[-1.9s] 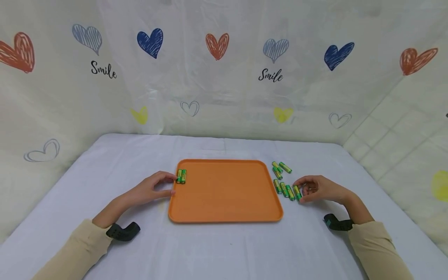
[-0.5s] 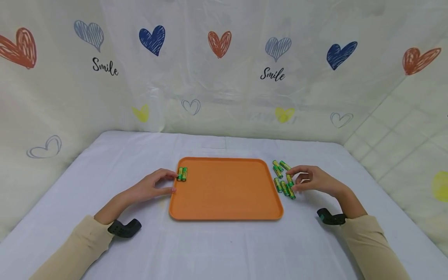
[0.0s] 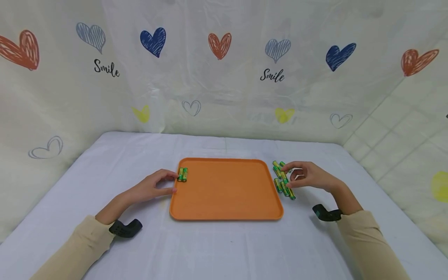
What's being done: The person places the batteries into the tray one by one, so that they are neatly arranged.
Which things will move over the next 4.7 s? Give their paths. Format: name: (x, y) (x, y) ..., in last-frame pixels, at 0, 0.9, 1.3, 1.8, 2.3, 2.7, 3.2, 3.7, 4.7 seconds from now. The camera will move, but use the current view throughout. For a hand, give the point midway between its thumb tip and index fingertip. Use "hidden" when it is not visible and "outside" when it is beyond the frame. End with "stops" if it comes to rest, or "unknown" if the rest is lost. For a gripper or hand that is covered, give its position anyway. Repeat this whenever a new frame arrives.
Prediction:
green and yellow battery: (285, 178) (269, 171) (259, 166) (246, 163) (229, 164) (219, 166) (209, 167) (200, 169) (189, 172)
right hand: (291, 180) (276, 171) (266, 167) (252, 163) (236, 164) (225, 167) (214, 168) (206, 168) (195, 174)

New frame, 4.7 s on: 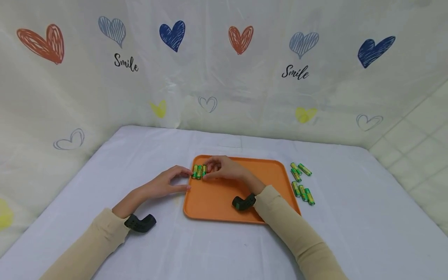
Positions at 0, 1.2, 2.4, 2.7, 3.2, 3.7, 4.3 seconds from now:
right hand: (209, 173) (211, 171) (226, 171) (238, 171) (260, 173) (288, 174) (307, 177)

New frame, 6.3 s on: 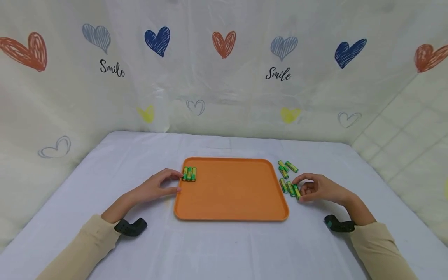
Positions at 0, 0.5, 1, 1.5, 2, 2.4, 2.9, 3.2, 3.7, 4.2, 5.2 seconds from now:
green and yellow battery: (298, 192) (295, 189) (288, 186) (278, 181) (267, 174) (258, 171) (248, 170) (241, 168) (232, 168) (223, 169) (206, 170)
right hand: (303, 193) (302, 191) (295, 187) (286, 182) (274, 175) (265, 172) (254, 170) (247, 168) (238, 169) (229, 171) (211, 169)

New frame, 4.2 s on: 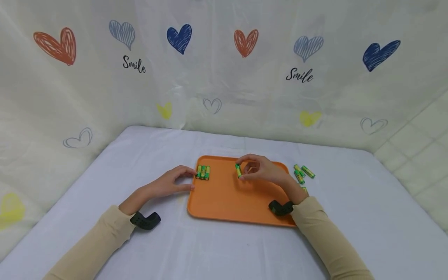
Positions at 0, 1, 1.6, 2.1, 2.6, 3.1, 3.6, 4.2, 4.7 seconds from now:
green and yellow battery: (239, 170) (221, 170) (213, 173) stops
right hand: (244, 172) (226, 170) (218, 174) (216, 174) (217, 174) (224, 173) (233, 172) (241, 172) (259, 171)

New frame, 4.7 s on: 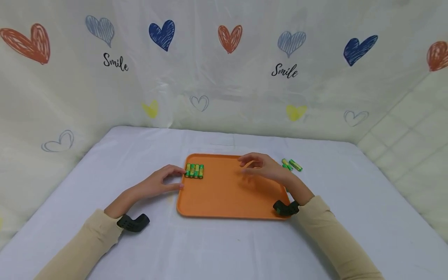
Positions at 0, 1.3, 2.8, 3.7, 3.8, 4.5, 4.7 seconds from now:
green and yellow battery: (294, 189) (294, 189) (293, 185) (274, 173) (272, 171) (247, 163) (241, 162)
right hand: (247, 167) (294, 179) (299, 187) (280, 174) (277, 172) (252, 165) (247, 163)

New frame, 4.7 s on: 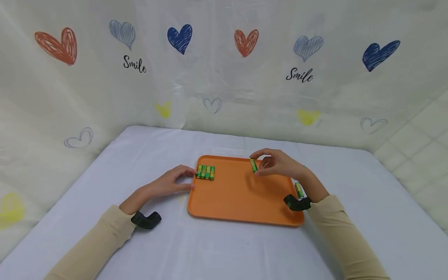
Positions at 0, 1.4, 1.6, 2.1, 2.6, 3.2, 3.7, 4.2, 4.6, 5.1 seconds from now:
green and yellow battery: (254, 166) (221, 172) stops
right hand: (259, 167) (225, 173) (223, 173) (220, 174) (225, 173) (242, 174) (263, 172) (282, 174) (297, 181) (305, 192)

